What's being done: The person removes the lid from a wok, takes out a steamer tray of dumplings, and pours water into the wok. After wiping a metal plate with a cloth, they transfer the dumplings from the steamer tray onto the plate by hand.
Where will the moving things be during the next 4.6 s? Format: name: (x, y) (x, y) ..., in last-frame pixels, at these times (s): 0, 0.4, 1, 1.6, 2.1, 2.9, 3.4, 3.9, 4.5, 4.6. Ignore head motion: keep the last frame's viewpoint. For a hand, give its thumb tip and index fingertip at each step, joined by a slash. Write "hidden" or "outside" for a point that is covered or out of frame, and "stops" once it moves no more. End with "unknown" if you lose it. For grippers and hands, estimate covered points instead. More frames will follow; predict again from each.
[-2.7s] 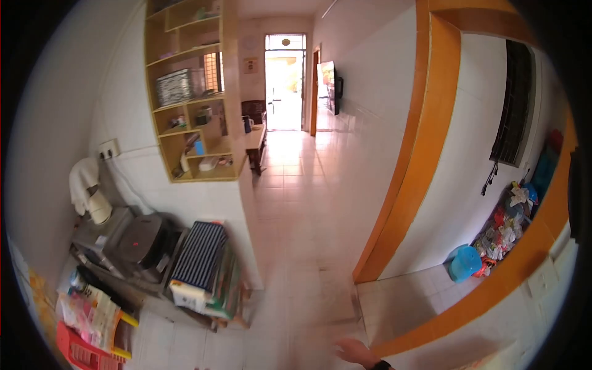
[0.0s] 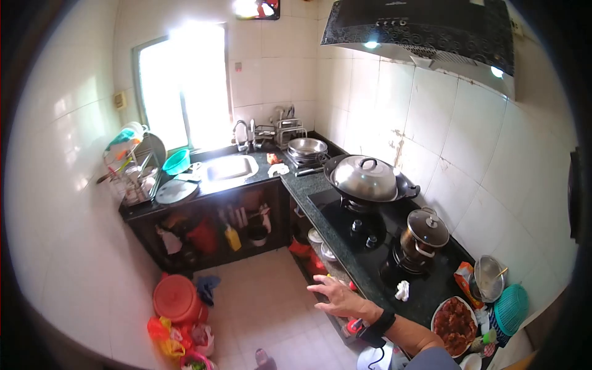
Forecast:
domed steel wok lid: (364, 178) (364, 178) (362, 183) (321, 136) (315, 144) (307, 155) stops
stove knob: (357, 225) (357, 225) (357, 225) hidden hidden hidden (357, 231) (365, 238) stops

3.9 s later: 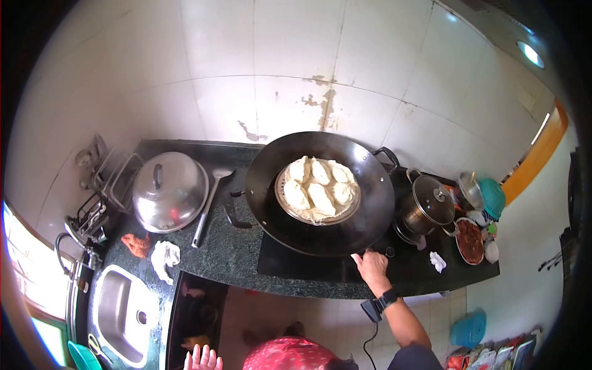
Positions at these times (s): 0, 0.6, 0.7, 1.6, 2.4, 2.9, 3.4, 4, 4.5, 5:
orange cloth: (136, 244) (136, 244) (136, 244) (136, 244) (122, 320) hidden hidden hidden (128, 327) (134, 313)
left hand: (186, 354)/(196, 344) outside/(166, 369) outside outside (112, 334)/(122, 330) (110, 325)/(114, 318) (105, 325)/(114, 317) (109, 326)/(117, 317) (117, 324)/(124, 320) (121, 322)/(123, 316)
right hand: (353, 257)/(365, 258) (272, 316)/(276, 305) (250, 317)/(252, 306) (153, 277)/(147, 268) (123, 319)/(116, 315) (118, 337)/(114, 329) (108, 332)/(107, 327) (120, 329)/(126, 330) (119, 322)/(121, 321) (131, 304)/(135, 301)

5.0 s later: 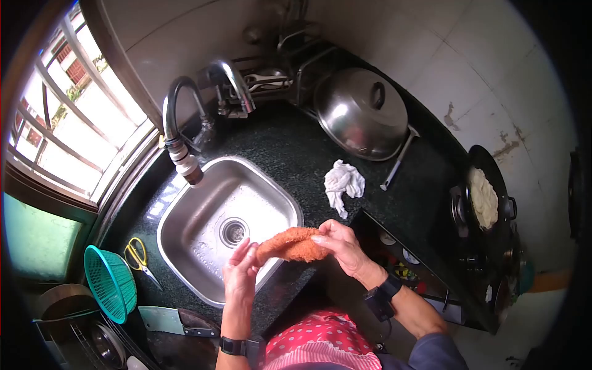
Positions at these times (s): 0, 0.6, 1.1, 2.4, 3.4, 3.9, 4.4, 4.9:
orange cloth: (293, 245) (422, 302) (460, 305) (427, 275) (510, 284) (504, 234) (483, 223) (476, 228)
left hand: (255, 253)/(250, 241) (408, 298)/(409, 291) (442, 299)/(442, 292) (384, 267)/(404, 258) (512, 272)/(507, 257) (508, 222)/(505, 209) (482, 214)/(481, 201) (473, 221)/(473, 213)
right hand: (316, 238)/(320, 233) (417, 294)/(417, 277) (453, 314)/(457, 309) (404, 307)/(407, 299) (498, 297)/(494, 290) (507, 296)/(504, 294) (512, 285)/(509, 284) (510, 281)/(507, 279)

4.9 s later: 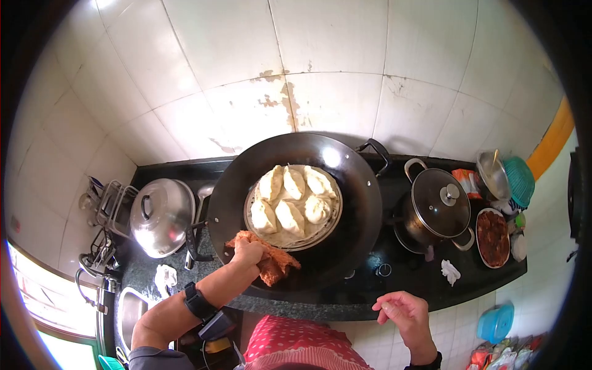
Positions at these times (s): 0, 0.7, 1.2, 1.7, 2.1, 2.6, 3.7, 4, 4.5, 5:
orange cloth: (266, 258) (249, 260) (170, 352) outside (121, 351) (130, 289) (234, 237) (242, 234) (242, 229) (219, 220)
white cloth: (166, 278) (166, 278) (166, 278) (164, 283) (142, 298) (225, 301) (357, 203) (356, 211) (348, 211) (348, 204)
steamer tray of dumplings: (292, 205) (292, 205) (292, 205) (292, 205) (292, 205) (292, 205) (292, 205) (289, 204) (288, 203) (271, 190)
left hand: (266, 250)/(262, 240) (251, 256)/(241, 248) (165, 353)/(156, 346) outside (116, 353)/(114, 346) (121, 288)/(125, 274) (238, 233)/(238, 225) (247, 229)/(243, 222) (244, 223)/(238, 212) (221, 221)/(218, 200)
right hand: (385, 304)/(380, 301) (371, 261)/(367, 257) (213, 331)/(211, 326) (166, 296)/(155, 278) (133, 286)/(132, 292) (205, 300)/(208, 282) (347, 194)/(351, 191) (343, 203)/(346, 205) (334, 207)/(336, 203) (331, 203)/(331, 195)

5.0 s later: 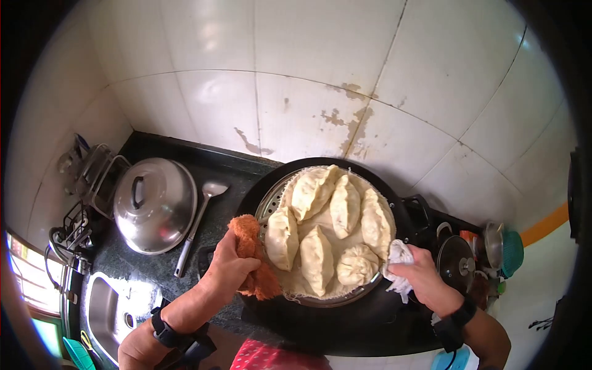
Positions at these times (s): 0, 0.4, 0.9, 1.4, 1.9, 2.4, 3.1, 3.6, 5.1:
orange cloth: (253, 258) (162, 326) (132, 362) (145, 342) (133, 346) (137, 365) (129, 361) (121, 336) (128, 331)
white cloth: (399, 268) (336, 334) (197, 348) (187, 322) (218, 359) (322, 280) (229, 320) (218, 336) (200, 296)
steamer tray of dumplings: (325, 235) (238, 290) (153, 332) (161, 315) stops
left hand: (257, 261)/(252, 229) (169, 332)/(160, 294) (133, 364)/(125, 345) (143, 341)/(136, 331) (132, 345)/(126, 334) (130, 364)/(124, 355) (125, 359)/(119, 349) (120, 332)/(116, 326) (121, 320)/(125, 321)
right hand: (389, 268)/(387, 257) (327, 324)/(325, 307) (191, 344)/(192, 336) (183, 319)/(184, 316) (221, 354)/(217, 339) (332, 282)/(325, 271) (224, 327)/(211, 311) (210, 334)/(211, 325) (185, 304)/(184, 293)

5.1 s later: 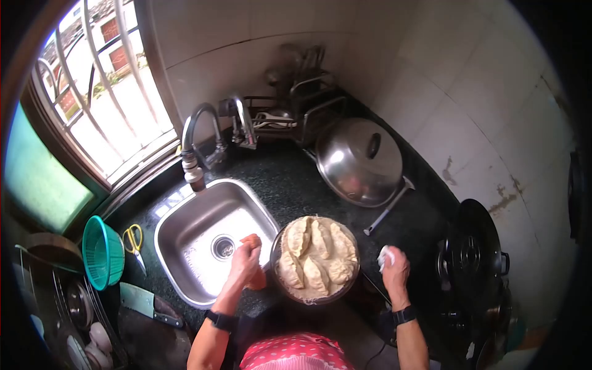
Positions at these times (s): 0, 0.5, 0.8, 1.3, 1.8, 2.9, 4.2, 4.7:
domed steel wok lid: (359, 161) (359, 161) (358, 162) (388, 139) (392, 179) (272, 188) (155, 309) (155, 309)
orange cloth: (253, 263) (245, 289) (236, 301) (239, 299) (239, 300) (207, 348) (203, 351) (232, 303)
white cloth: (385, 258) (398, 253) stops
left hand: (256, 248)/(255, 250) (252, 303)/(242, 291) (252, 305)/(246, 299) (249, 304)/(246, 296) (249, 306)/(245, 298) (218, 359)/(211, 353) (199, 351)/(190, 336) (247, 310)/(241, 299)
right hand: (384, 259)/(388, 249) (379, 173)/(389, 164) (371, 146)/(374, 146) (413, 127)/(412, 131) (423, 169)/(421, 173) (340, 199)/(333, 177) (274, 239)/(273, 235) (376, 172)/(375, 176)

